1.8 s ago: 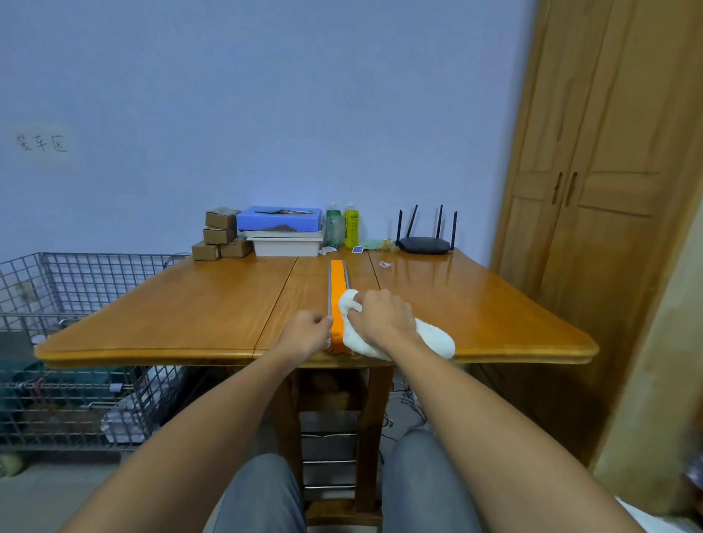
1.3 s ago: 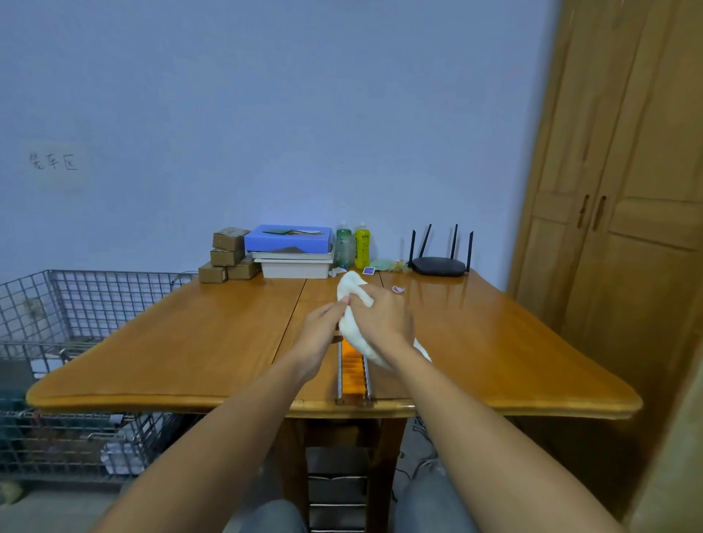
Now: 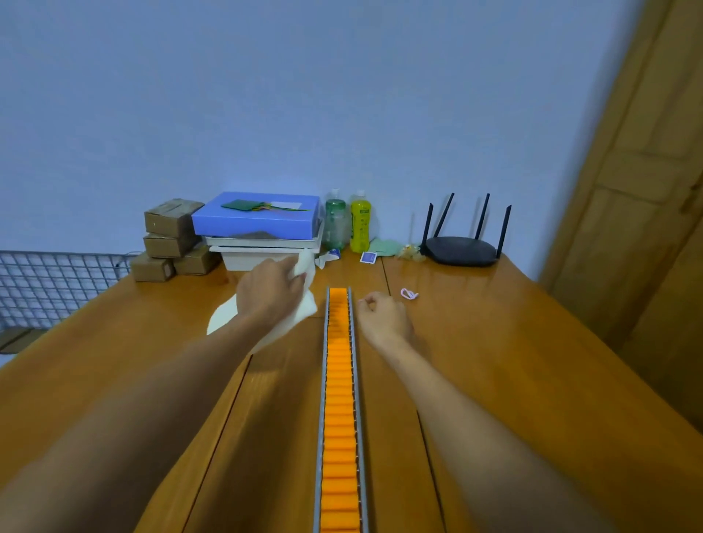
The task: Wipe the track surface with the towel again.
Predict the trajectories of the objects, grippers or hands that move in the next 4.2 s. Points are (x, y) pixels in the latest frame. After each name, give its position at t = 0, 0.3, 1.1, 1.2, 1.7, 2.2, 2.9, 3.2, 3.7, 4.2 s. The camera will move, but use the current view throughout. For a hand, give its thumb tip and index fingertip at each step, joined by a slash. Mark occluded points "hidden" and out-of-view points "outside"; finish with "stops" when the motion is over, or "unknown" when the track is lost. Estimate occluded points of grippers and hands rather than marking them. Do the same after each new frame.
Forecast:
white towel: (275, 313) (292, 308) (302, 317) (301, 319) (295, 337) (288, 363) (277, 418) (270, 442) (257, 494) outside
left hand: (302, 268)/(297, 252) (316, 275)/(311, 267) (325, 287)/(323, 283) (326, 289)/(322, 282) (324, 305)/(318, 300) (321, 326)/(316, 319) (319, 374)/(315, 354) (318, 397)/(313, 370) (316, 441)/(309, 407) (309, 526)/(301, 479)
right hand: (365, 297)/(359, 302) (358, 306)/(357, 313) (352, 318)/(352, 322) (351, 319)/(351, 327) (355, 317)/(353, 331) (356, 336)/(353, 342) (364, 389)/(360, 402) (366, 410)/(362, 425) (367, 452)/(366, 471) (370, 522)/outside

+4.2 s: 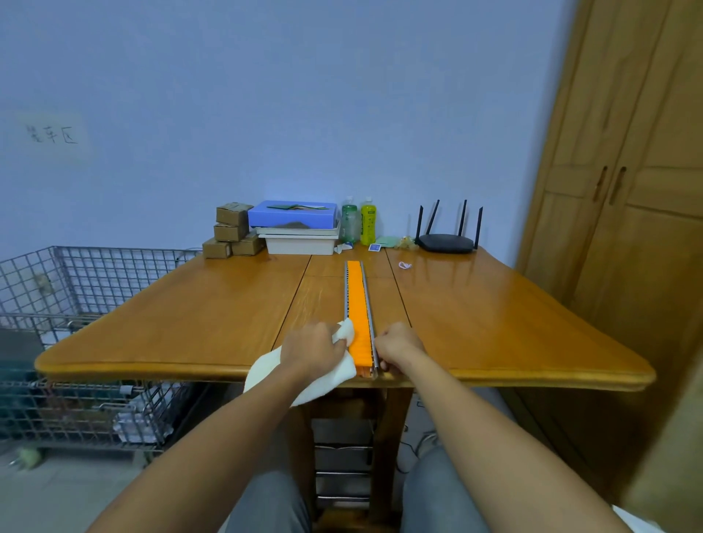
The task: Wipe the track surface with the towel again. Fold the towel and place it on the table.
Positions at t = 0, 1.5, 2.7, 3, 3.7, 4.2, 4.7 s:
white towel: (305, 370) (317, 340) (364, 268) (365, 268) (363, 271) (378, 269) (371, 267)
left hand: (344, 334)/(337, 322) (336, 298)/(326, 299) (337, 229)/(349, 243) (335, 226)/(343, 236) (328, 232)/(338, 239) (351, 253)/(349, 247) (376, 229)/(380, 233)
right hand: (376, 339)/(376, 352) (365, 308)/(368, 323) (396, 227)/(390, 235) (395, 231)/(393, 240) (396, 228)/(388, 242) (405, 232)/(399, 241) (385, 243)/(367, 243)

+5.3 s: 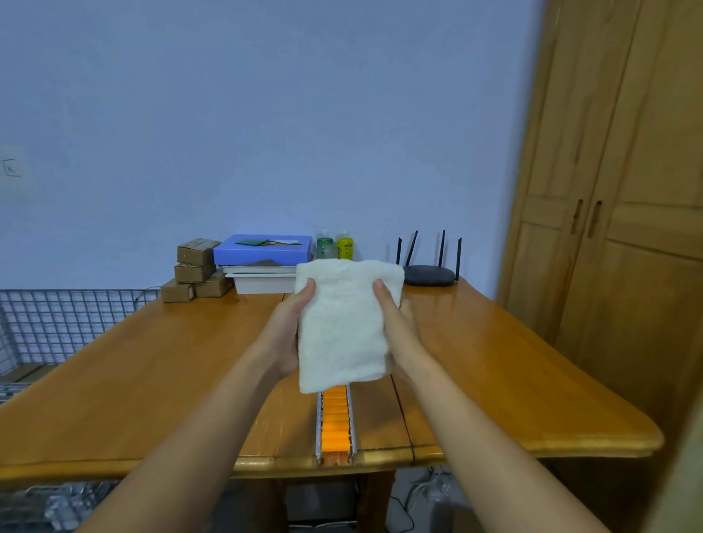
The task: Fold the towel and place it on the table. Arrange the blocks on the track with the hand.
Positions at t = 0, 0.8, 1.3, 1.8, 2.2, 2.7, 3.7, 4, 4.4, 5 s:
white towel: (345, 324) (345, 330) (370, 339) (417, 352) (415, 372) (417, 389) (409, 393) stops
left hand: (317, 281)/(338, 291) (299, 287)/(318, 290) (330, 295)/(341, 309) (381, 327)/(381, 302) (390, 352)/(385, 335) (390, 378)/(384, 352) (328, 339)/(330, 333) (322, 322)/(320, 313) (322, 310)/(321, 300) (324, 309)/(327, 299)
right hand: (373, 279)/(375, 291) (387, 287)/(377, 308) (405, 297)/(398, 313) (456, 319)/(452, 323) (445, 337)/(455, 336) (441, 362)/(452, 348) (388, 321)/(395, 310) (350, 302)/(356, 295) (338, 302)/(341, 298) (333, 300)/(334, 299)

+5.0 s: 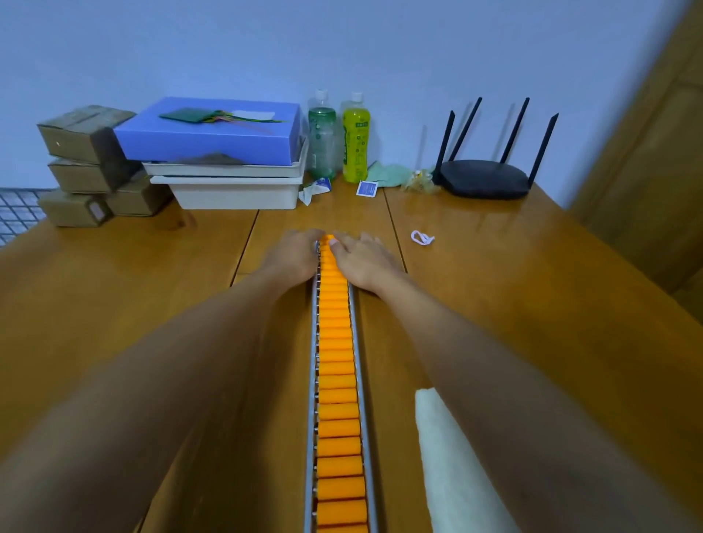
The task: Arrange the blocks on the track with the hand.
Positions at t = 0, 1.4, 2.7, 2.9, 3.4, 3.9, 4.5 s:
left hand: (320, 249)/(326, 228) (317, 311)/(325, 274) (315, 427)/(327, 362) (308, 449)/(325, 382) outside/(331, 448) outside/(325, 523) outside
right hand: (335, 238)/(337, 231) (341, 297)/(344, 278) (365, 419)/(353, 372) (366, 444)/(353, 394) outside/(359, 472) outside outside

